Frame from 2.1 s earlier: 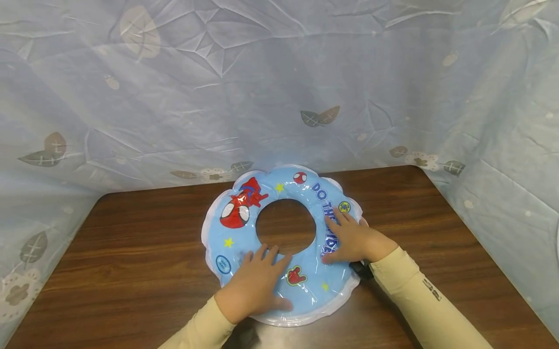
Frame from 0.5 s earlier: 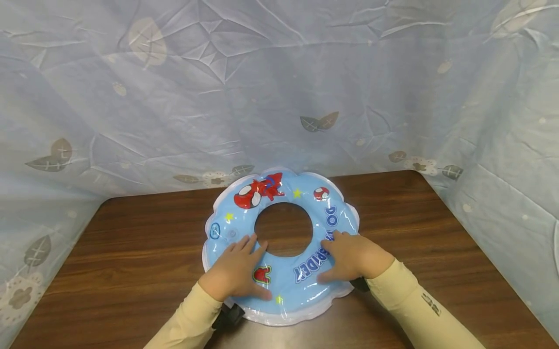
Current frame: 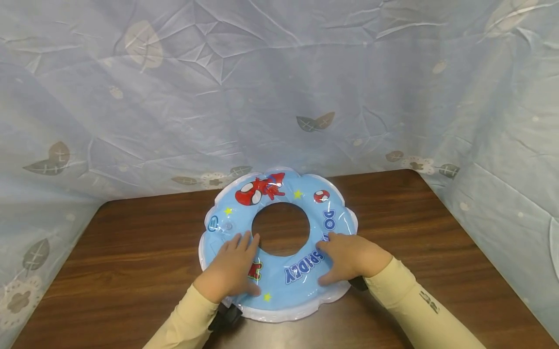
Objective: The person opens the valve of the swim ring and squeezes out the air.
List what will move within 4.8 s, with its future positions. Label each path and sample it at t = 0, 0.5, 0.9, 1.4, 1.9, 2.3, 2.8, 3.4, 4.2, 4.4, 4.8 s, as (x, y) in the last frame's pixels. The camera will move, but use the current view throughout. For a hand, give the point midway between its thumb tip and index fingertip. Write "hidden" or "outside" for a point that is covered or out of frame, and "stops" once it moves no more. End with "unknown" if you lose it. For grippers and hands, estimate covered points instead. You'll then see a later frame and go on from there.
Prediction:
left hand: (260, 264) (271, 266) stops
right hand: (318, 264) (317, 263) (316, 257) (314, 234) (315, 242) (315, 248) (316, 253) (317, 254) (313, 253) stops

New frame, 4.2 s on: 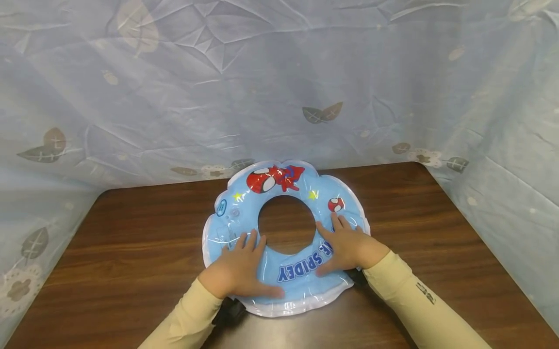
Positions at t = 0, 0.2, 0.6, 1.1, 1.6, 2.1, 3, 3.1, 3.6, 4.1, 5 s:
right hand: (315, 247) (316, 247) (318, 243) (319, 237) (318, 241) (318, 242) (317, 242) (317, 240) (318, 233) stops

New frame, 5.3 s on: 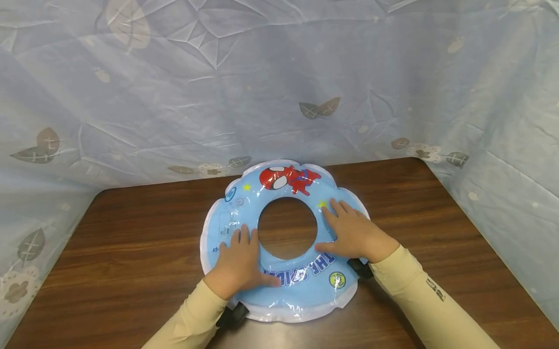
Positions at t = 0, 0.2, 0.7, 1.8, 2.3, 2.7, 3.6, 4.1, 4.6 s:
right hand: (319, 227) (320, 226) (320, 235) (321, 238) (321, 232) (321, 241) stops

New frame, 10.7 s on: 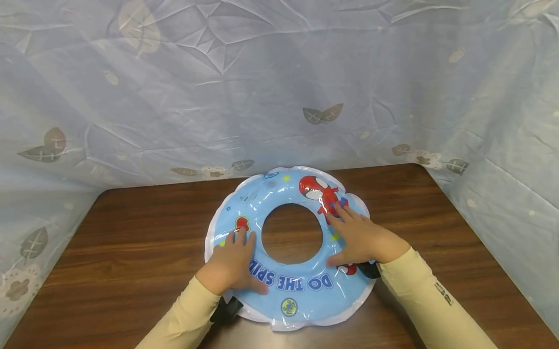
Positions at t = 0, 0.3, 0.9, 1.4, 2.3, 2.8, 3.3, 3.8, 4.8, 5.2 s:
blue Spider-Man swim ring: (292, 246) (293, 254) (292, 259) (292, 259) (293, 249) (293, 249) (294, 250) (292, 256) stops
right hand: (325, 238) (329, 238) (323, 246) (323, 244) (320, 251) (319, 254) (319, 253) (322, 235) (325, 252) (324, 254)

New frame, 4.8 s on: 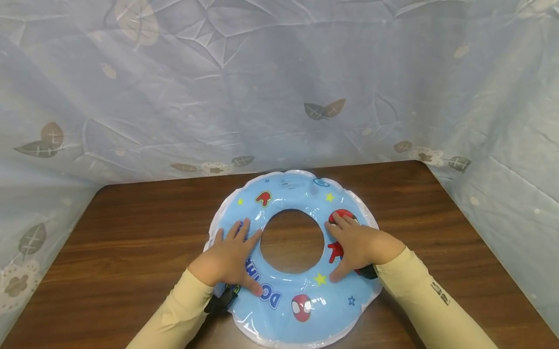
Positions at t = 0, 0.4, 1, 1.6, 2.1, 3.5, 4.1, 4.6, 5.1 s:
left hand: (262, 258) (263, 258) (274, 266) (272, 263) (272, 262) (304, 217) (289, 212) (307, 203) (288, 208)
right hand: (325, 249) (324, 251) (319, 253) (323, 248) (325, 246) (326, 248) (330, 227) stops

